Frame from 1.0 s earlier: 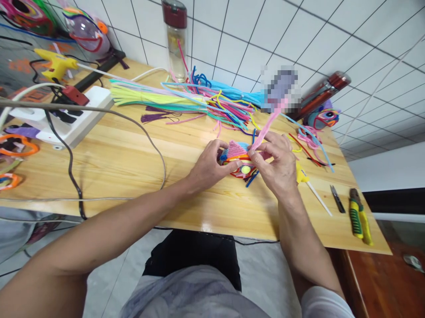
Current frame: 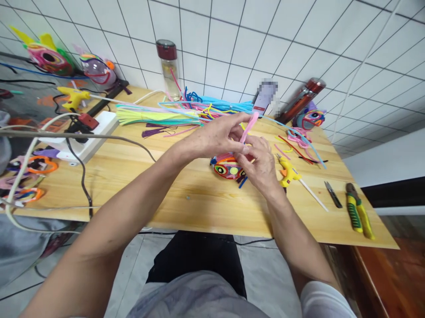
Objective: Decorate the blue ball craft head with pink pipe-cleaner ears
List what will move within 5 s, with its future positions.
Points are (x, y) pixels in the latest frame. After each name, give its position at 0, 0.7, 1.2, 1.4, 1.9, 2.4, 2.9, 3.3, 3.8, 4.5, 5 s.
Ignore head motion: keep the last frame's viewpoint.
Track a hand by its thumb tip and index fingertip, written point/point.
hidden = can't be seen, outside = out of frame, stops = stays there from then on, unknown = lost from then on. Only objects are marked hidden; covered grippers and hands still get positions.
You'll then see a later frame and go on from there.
left hand: (250, 154)/(256, 131) (249, 130)/(237, 129) (255, 126)/(236, 119) (256, 120)/(239, 116) (260, 106)/(238, 118) (252, 131)/(238, 136) (254, 135)/(236, 146) (258, 130)/(239, 141) (255, 141)/(240, 142) (264, 121)/(240, 136) (276, 104)/(246, 130)

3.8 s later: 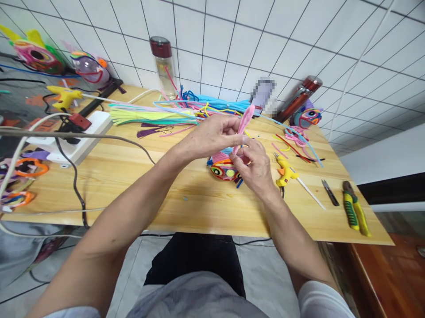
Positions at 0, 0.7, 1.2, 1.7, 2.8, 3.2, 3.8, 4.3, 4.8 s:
blue ball craft head with pink ears: (224, 166) (224, 166) (224, 166) (224, 165) (224, 165) (225, 164) (228, 160) (226, 162) (225, 156)
left hand: (251, 141)/(236, 142) (260, 120)/(236, 136) (271, 103)/(242, 130) (273, 100)/(246, 126) (268, 113)/(253, 129) (233, 124)/(225, 97) (231, 173)/(225, 146) (231, 174)/(225, 151) (229, 175)/(222, 141)
right hand: (232, 154)/(233, 159) (231, 154)/(233, 158) (231, 155)/(233, 160) (231, 155)/(233, 160) (237, 136)/(242, 143) (241, 122)/(244, 126) (241, 100)/(246, 107) (237, 101)/(248, 119) (261, 89)/(256, 113)

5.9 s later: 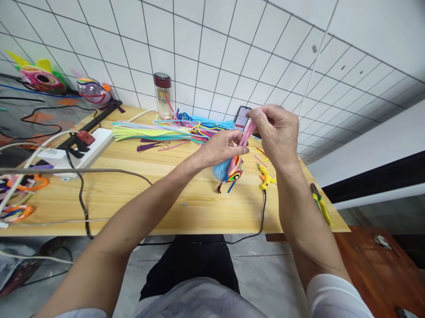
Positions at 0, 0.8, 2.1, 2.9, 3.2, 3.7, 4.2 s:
blue ball craft head with pink ears: (227, 169) (231, 172) (229, 175) (231, 182) (236, 163) (230, 154) (231, 165)
left hand: (249, 151)/(243, 150) (250, 150)/(242, 160) (263, 151)/(250, 160) (262, 150)/(254, 163) (223, 120)/(236, 140) (211, 145)/(225, 147) (228, 167)/(229, 158)
right hand: (250, 107)/(248, 121) (255, 116)/(253, 130) (262, 120)/(258, 123) (259, 121)/(257, 119) (283, 98)/(272, 100) (259, 97)/(258, 86) (266, 101)/(258, 100)

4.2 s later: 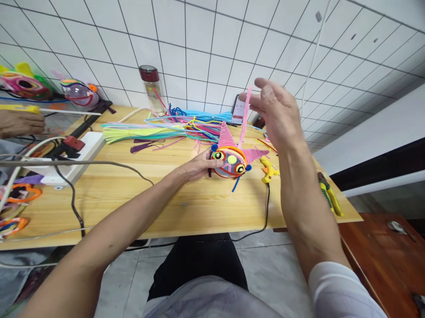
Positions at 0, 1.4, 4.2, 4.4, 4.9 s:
blue ball craft head with pink ears: (228, 161) (219, 158) (208, 153) stops
short dark blue pipe cleaner: hidden hidden (228, 155) (228, 155) (233, 139)
left hand: (225, 163)/(227, 152) (219, 159)/(213, 159) (211, 157)/(203, 162) (210, 159)/(201, 161) (210, 161)/(200, 160)

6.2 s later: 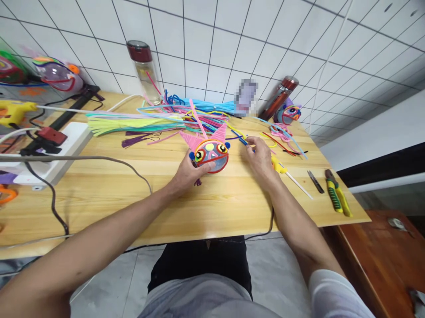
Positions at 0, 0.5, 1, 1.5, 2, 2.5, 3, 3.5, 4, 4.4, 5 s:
blue ball craft head with pink ears: (211, 155) (217, 159) (214, 158) (216, 162) (215, 163) stops
short dark blue pipe cleaner: (244, 141) (250, 150) stops
left hand: (215, 165)/(204, 156) (221, 174)/(206, 156) (219, 171)/(207, 154) (207, 154)/(204, 151) (201, 148)/(198, 155) (197, 146)/(195, 155) (197, 145)/(195, 154) (195, 144)/(194, 152) (196, 145)/(193, 154) stops
right hand: (248, 145)/(244, 141) (228, 168)/(221, 157) (227, 165)/(221, 148) (223, 171)/(220, 153) (221, 174)/(217, 153) (219, 175)/(217, 153) (219, 175)/(217, 154) (219, 175)/(217, 153) (229, 160)/(224, 149) (236, 146)/(235, 150) (232, 150)/(235, 156)

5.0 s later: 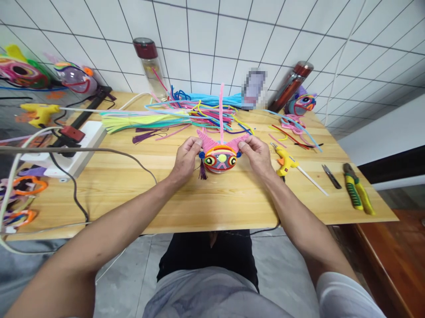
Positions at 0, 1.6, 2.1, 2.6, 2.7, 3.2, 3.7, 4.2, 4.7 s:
blue ball craft head with pink ears: (220, 159) (224, 155) (224, 155) (224, 154) (224, 154) (230, 147) (243, 137) (237, 141) (231, 143)
left hand: (203, 139)/(201, 148) (207, 144)/(212, 137) (196, 136)/(206, 138) (205, 142)/(210, 140) (207, 145)/(211, 139) (200, 149)/(205, 148) (204, 155)/(209, 155) (201, 153)/(203, 158) (203, 154)/(205, 158)
right hand: (238, 142)/(242, 149) (242, 143)/(233, 144) (227, 171)/(226, 143) (223, 167)/(227, 145) (223, 167)/(227, 145) (231, 160)/(233, 137) (242, 153)/(247, 126) (237, 155)/(242, 130) (231, 156)/(235, 132)

